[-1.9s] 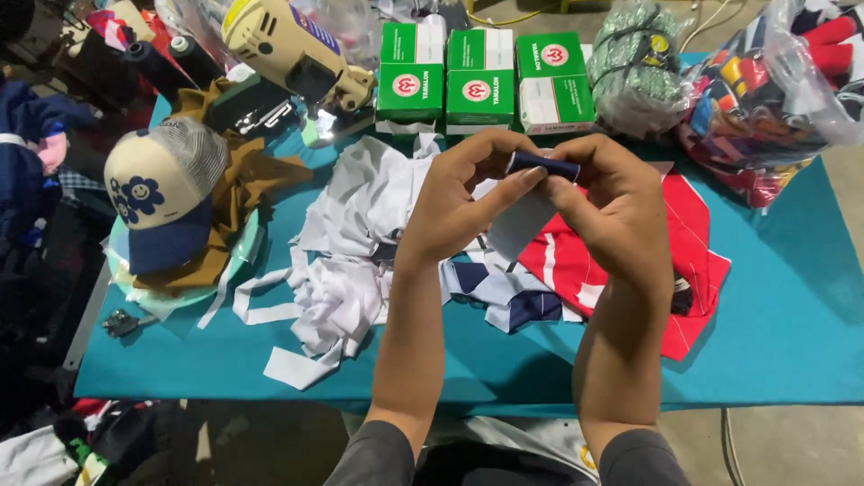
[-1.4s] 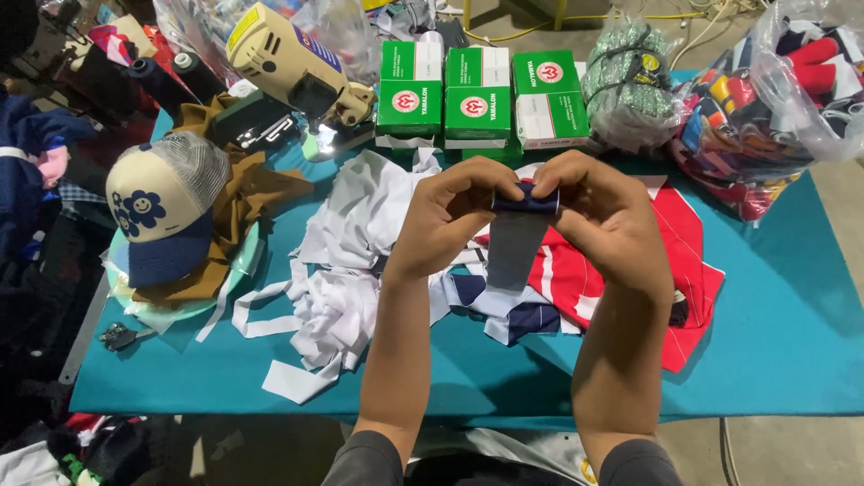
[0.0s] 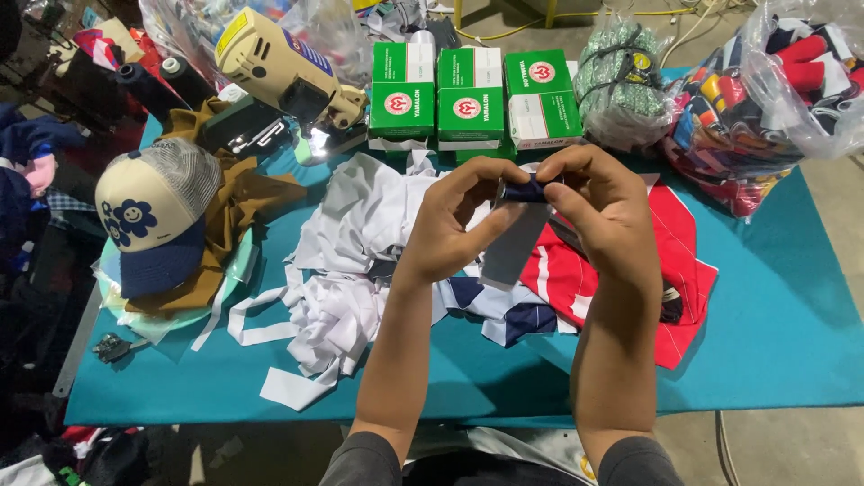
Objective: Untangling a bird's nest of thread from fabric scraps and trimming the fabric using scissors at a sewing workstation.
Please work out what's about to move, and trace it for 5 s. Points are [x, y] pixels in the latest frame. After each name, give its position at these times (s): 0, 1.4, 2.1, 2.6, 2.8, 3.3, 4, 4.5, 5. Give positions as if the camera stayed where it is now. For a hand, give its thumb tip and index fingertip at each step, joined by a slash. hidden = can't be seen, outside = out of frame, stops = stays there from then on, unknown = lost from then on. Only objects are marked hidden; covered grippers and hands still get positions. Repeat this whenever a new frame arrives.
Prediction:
navy fabric strip roll: [522, 194] [533, 182] stops
left hand: [518, 212]/[525, 177] [520, 198]/[524, 171] [517, 194]/[527, 164] [521, 200]/[525, 164] [523, 194]/[530, 169] [515, 192]/[527, 162] [523, 196]/[531, 166] [524, 194]/[527, 164] [531, 204]/[528, 157]
right hand: [548, 186]/[540, 171] [540, 196]/[538, 179] [544, 185]/[542, 164] [553, 185]/[555, 167] [531, 212]/[553, 116] [552, 192]/[550, 166] [571, 187]/[553, 127] [551, 196]/[541, 168] [542, 187]/[539, 157]

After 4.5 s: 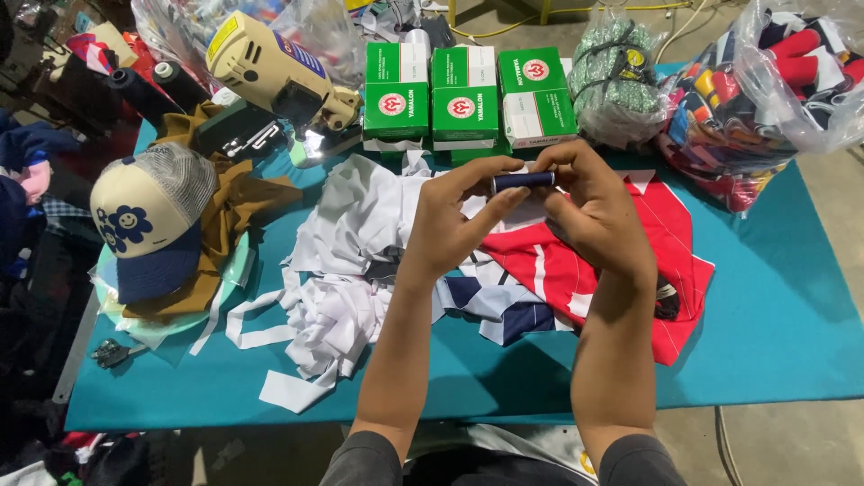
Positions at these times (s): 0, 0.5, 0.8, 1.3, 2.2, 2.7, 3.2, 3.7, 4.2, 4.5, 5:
navy fabric strip roll: [522, 181] [524, 182] [525, 188] [519, 178] [522, 173] [519, 173] [516, 171] [529, 180] [826, 59] hidden hidden
left hand: [516, 194]/[519, 165] [524, 204]/[520, 158] [527, 199]/[533, 171] [510, 185]/[518, 162] [516, 186]/[519, 152] [519, 189]/[518, 155] [516, 187]/[517, 154] [530, 191]/[529, 152] [462, 168]/[463, 166] [465, 170]/[469, 172] [473, 207]/[457, 193]
right hand: [545, 196]/[533, 168] [535, 187]/[532, 157] [558, 180]/[523, 131] [541, 191]/[537, 171] [534, 183]/[531, 163] [531, 180]/[532, 157] [537, 171]/[529, 151] [543, 183]/[546, 167] [840, 54]/outside [784, 83]/[818, 76] [562, 212]/[566, 195]

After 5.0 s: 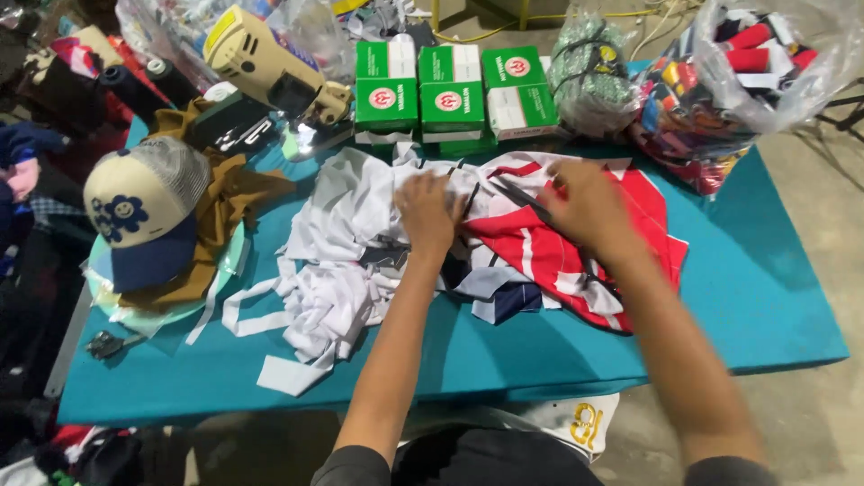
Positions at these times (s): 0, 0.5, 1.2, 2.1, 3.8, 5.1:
red fabric with white stripes: [581, 240] [603, 234] [625, 239] [614, 241] stops
white fabric with black stripes: [466, 196] [463, 206] [485, 205] stops
plain white fabric piece: [351, 205] [361, 197] [363, 183] [357, 168] [284, 222] [284, 222]
red, pink and black fabric scrap: hidden hidden hidden hidden [456, 131] [446, 218]
left hand: [462, 195]/[446, 182] [413, 190]/[416, 180] [390, 190]/[358, 179] [367, 193]/[360, 194] [460, 96]/[454, 62] [421, 109]/[413, 100]
right hand: [545, 192]/[548, 177] [528, 203]/[527, 198] [598, 197]/[589, 199] [542, 199]/[556, 192] [536, 199]/[548, 188] [533, 205]/[547, 196]

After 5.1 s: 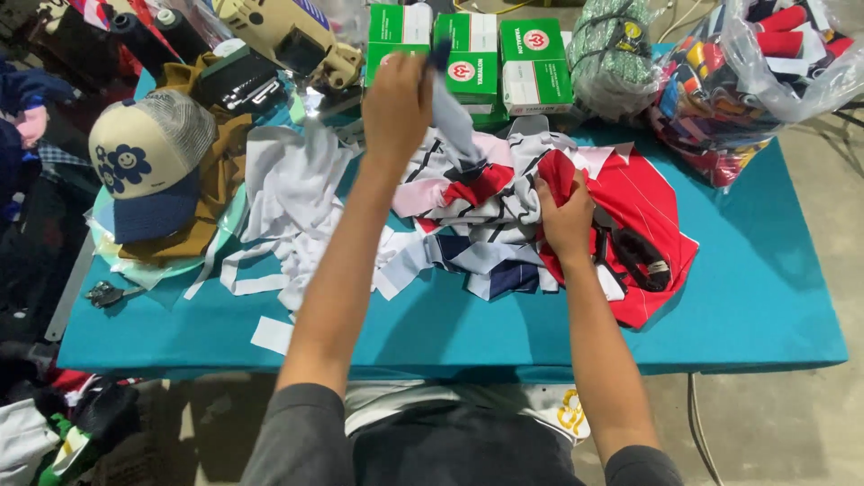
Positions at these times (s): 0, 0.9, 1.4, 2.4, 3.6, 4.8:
red fabric with white stripes: [621, 227] [623, 225] [580, 208] [580, 225] [466, 178] [453, 239]
white fabric with black stripes: [497, 182] [497, 182] [492, 164] [410, 169] stops
red, pink and black fabric scrap: [452, 189] [456, 160] [414, 112] [368, 160] stops
left hand: [433, 72]/[426, 62] [481, 168]/[434, 116] [415, 114]/[419, 100] [455, 74]/[458, 58] [498, 172]/[476, 170] [463, 277]/[461, 224]
right hand: [542, 181]/[557, 173] [544, 183]/[548, 183] [578, 100]/[581, 117] [535, 230]/[525, 217] [516, 173]/[540, 130] [498, 219]/[487, 212]

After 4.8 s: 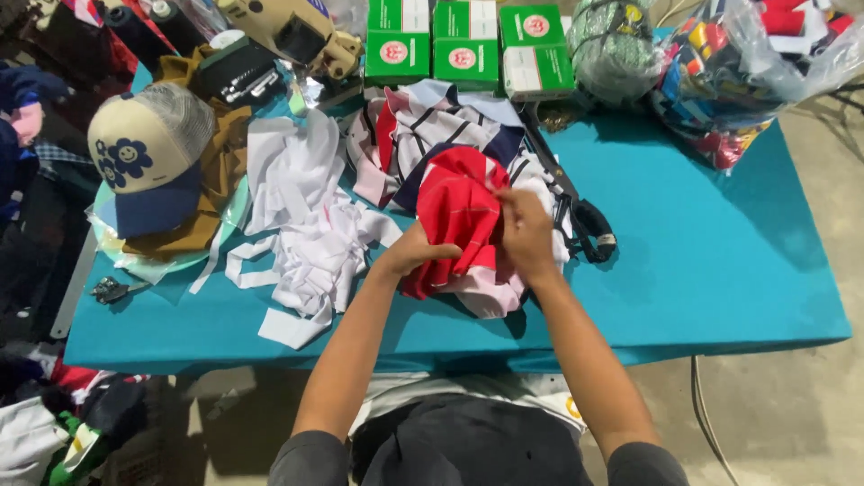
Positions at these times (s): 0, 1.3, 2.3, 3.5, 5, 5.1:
red fabric with white stripes: [459, 223] [470, 204] [494, 202] [562, 122] [588, 202] [617, 183]
left hand: [470, 260]/[466, 208] [427, 173]/[428, 167] [503, 256]/[499, 201] [392, 143]/[444, 133] [498, 244]/[489, 218] [476, 235]/[478, 210]
right hand: [503, 202]/[492, 195] [540, 185]/[529, 192] [522, 220]/[569, 159] [725, 129]/[710, 97] [762, 148]/[790, 123] [778, 164]/[852, 147]

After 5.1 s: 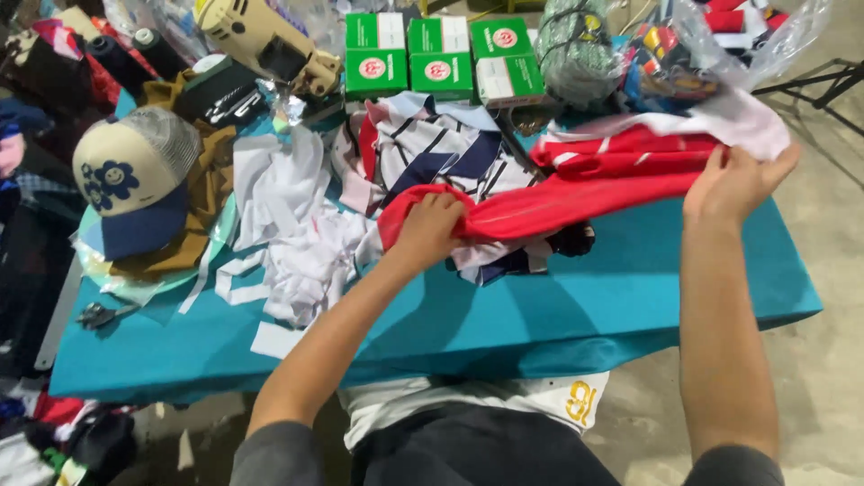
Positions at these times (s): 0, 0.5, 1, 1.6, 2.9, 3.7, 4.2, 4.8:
red fabric with white stripes: [587, 182] [518, 165] [496, 167] [483, 216] [477, 274] [470, 273] [443, 271] [472, 207]
left hand: [460, 240]/[460, 216] [374, 115]/[380, 120] [331, 137]/[329, 109] [455, 213]/[477, 230] [468, 263]/[472, 229] [427, 248]/[426, 244] [342, 226]/[343, 227] [377, 104]/[373, 105]
right hand: [730, 156]/[792, 137] [686, 183]/[714, 165] [659, 204]/[650, 204] [459, 337]/[435, 296] [535, 249]/[533, 254] [542, 274]/[529, 257] [534, 295]/[549, 248] [605, 122]/[597, 113]

